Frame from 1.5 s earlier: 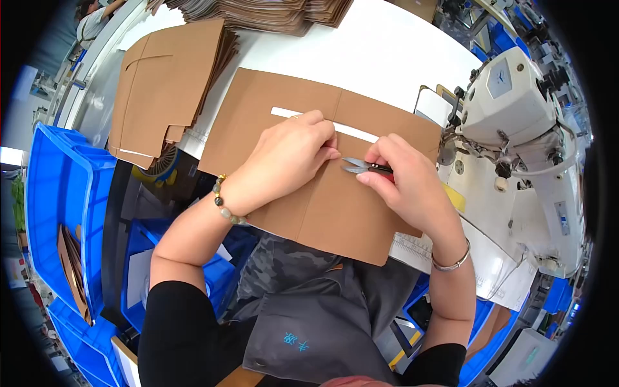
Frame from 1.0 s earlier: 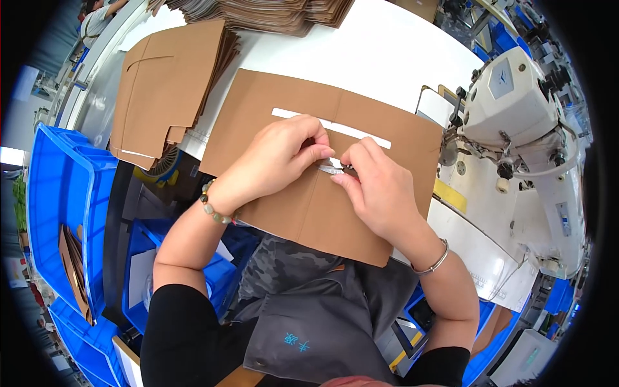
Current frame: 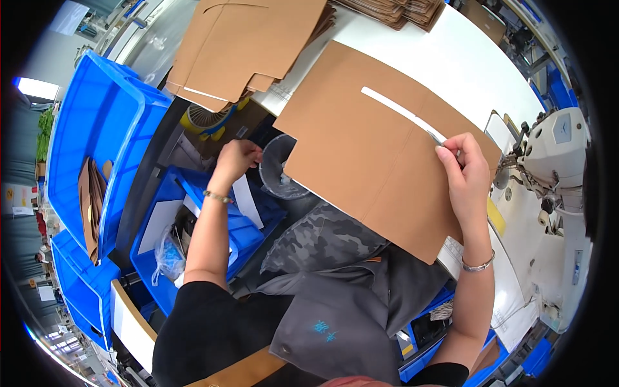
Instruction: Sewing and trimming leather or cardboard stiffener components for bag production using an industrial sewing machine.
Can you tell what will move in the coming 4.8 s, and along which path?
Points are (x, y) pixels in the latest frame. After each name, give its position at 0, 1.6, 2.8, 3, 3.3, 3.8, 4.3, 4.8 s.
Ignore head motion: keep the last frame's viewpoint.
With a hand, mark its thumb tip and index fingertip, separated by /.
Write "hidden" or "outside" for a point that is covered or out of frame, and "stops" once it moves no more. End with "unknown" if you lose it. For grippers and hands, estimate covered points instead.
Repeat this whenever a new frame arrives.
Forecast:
thread snips with red and black handle: (445, 147) (477, 207) (460, 208) (461, 211) (444, 232) (454, 201) (494, 247) (504, 253)
brown slotted leather panel: (382, 150) (223, 43) (316, 21) stops
brown slotted leather panel: hidden hidden outside hidden (434, 28) (428, 123) (471, 165) (481, 166)
left hand: (258, 154)/(259, 154) (163, 41)/(153, 43) outside unknown
right hand: (440, 149)/(447, 152) (462, 214)/(471, 201) (449, 215)/(458, 201) (450, 208)/(460, 201) (454, 216)/(463, 207) (469, 206)/(477, 189) (501, 249)/(508, 234) (511, 258)/(519, 236)

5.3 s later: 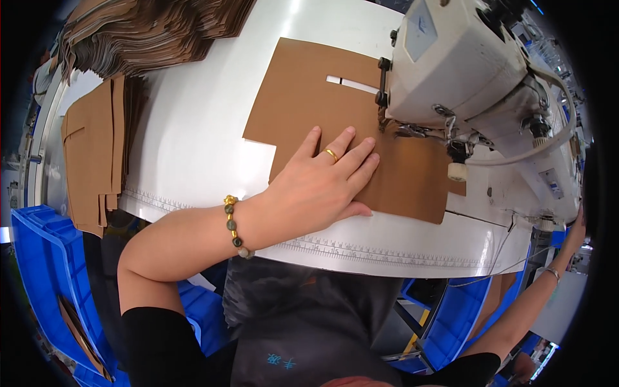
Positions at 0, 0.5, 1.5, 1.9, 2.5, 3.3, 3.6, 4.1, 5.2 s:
thread snips with red and black handle: hidden hidden hidden hidden (422, 180) hidden hidden hidden (383, 171)
brown slotted leather panel: (360, 131) (353, 132) (351, 132) (346, 133) (353, 133) (347, 133) (350, 133) (355, 131) (372, 137)
left hand: (362, 213)/(372, 158) (365, 214)/(375, 160) (367, 211)/(376, 159) (367, 210)/(376, 157) (368, 210)/(377, 157) (368, 208)/(376, 156) (368, 209)/(376, 158) (366, 208)/(376, 159) (355, 197)/(368, 157)
right hand: (582, 210)/(584, 207) (581, 217)/(573, 215) (574, 223)/(573, 217) (574, 232)/(574, 225) (413, 168)/(409, 149) unknown

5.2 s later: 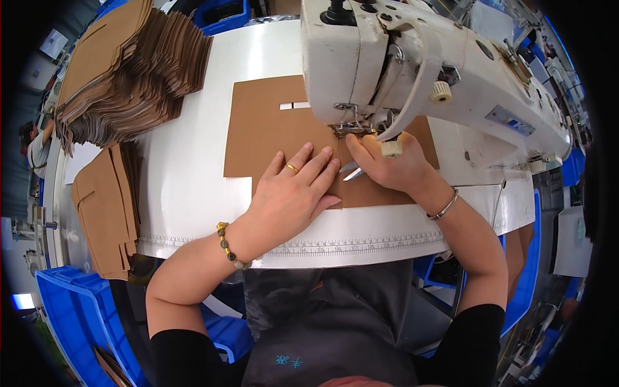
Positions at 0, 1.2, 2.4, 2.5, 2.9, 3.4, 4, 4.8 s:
thread snips with red and black handle: (354, 170) (366, 171) (370, 164) (371, 164) (369, 164) (367, 163) (385, 171) (284, 202)
brown slotted leather panel: (334, 143) (333, 146) (334, 146) (334, 146) (334, 144) (332, 142) (265, 178) (255, 205)
left hand: (333, 200)/(333, 162) (329, 201)/(333, 160) (329, 193)/(333, 154) (330, 194)/(333, 154) (329, 191)/(333, 152) (328, 189)/(332, 150) (261, 243)/(256, 207) (240, 202)/(233, 199)
right hand: (363, 152)/(355, 143) (356, 181)/(377, 158) (360, 171)/(353, 137) (360, 172)/(356, 140) (360, 171)/(360, 142) (362, 164)/(371, 149) (378, 175)/(379, 165) (288, 214)/(285, 197)

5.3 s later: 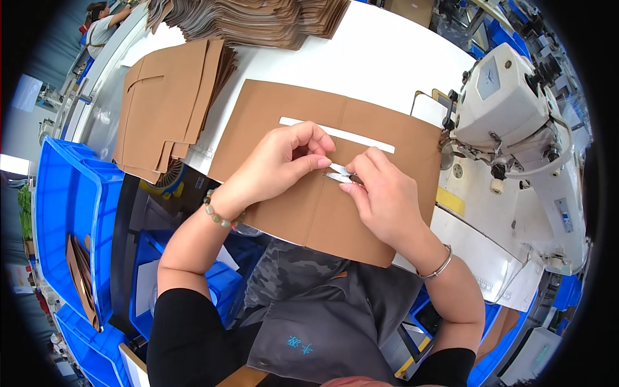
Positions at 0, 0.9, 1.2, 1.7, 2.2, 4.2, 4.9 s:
thread snips with red and black handle: (344, 175) (359, 169) (365, 169) (364, 167) (389, 161) hidden (403, 166)
brown slotted leather panel: (327, 169) (326, 168) (326, 168) (326, 168) (245, 83) hidden hidden
small stack of brown leather panels: (171, 106) (171, 106) (171, 106) (171, 106) (171, 106) (177, 89) (203, 157)
left hand: (325, 162)/(327, 153) (219, 211)/(217, 207) (223, 199)/(221, 195) (223, 184)/(240, 199) (133, 84)/(148, 78) (140, 127)/(150, 122) (192, 218)/(199, 195)
right hand: (347, 186)/(356, 177) (359, 174)/(366, 170) (363, 173)/(371, 171) (363, 173)/(372, 168) (380, 166)/(389, 159) (347, 141)/(351, 139) (249, 142)/(235, 146)

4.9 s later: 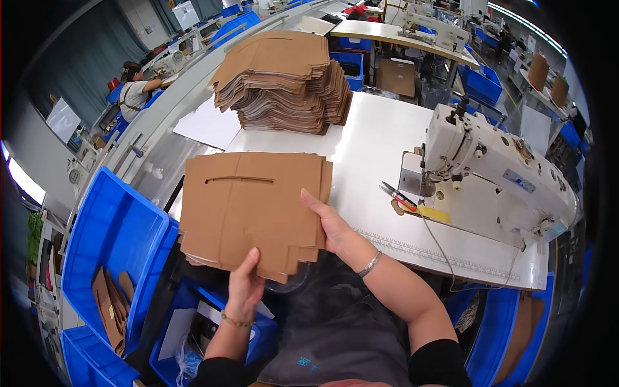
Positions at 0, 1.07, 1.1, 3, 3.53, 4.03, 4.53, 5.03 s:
thread snips with red and black handle: (399, 197) hidden hidden (390, 189) (454, 233) (464, 229) (462, 227) (459, 243)
small stack of brown leather panels: (253, 213) (426, 269) (447, 277) hidden hidden hidden hidden hidden
left hand: (253, 250)/(256, 236) (282, 268)/(309, 254) (288, 272)/(317, 258) (301, 85)/(297, 85) (298, 69)/(294, 68) (293, 65)/(291, 62) (294, 67)/(292, 66) (286, 57)/(284, 60)
right hand: (304, 191)/(287, 200) (472, 327)/(486, 284) (485, 333)/(502, 295) (394, 213)/(394, 194) (453, 238)/(452, 230) (463, 235)/(459, 229) (459, 236)/(456, 228) (444, 241)/(451, 233)

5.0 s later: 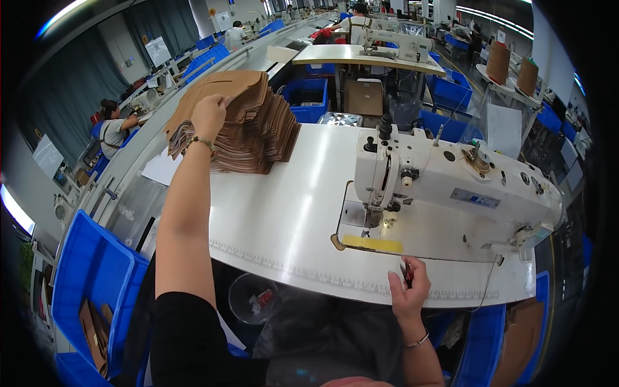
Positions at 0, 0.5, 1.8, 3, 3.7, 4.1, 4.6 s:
thread snips with red and black handle: (407, 274) (390, 286) (398, 266) (393, 218) hidden hidden hidden
brown slotted leather panel: (215, 95) (247, 131) (342, 234) (350, 268) (319, 251) (314, 245) (313, 243)
left hand: (224, 99)/(224, 101) (259, 170)/(259, 165) (308, 275)/(317, 243) (320, 298)/(332, 270) (344, 247)/(346, 223) stops
right hand: (395, 270)/(404, 260) (383, 276)/(385, 274) (408, 256)/(401, 243) (404, 230)/(403, 220) (398, 218)/(401, 215) (401, 212)/(401, 200) (405, 213)/(404, 207)

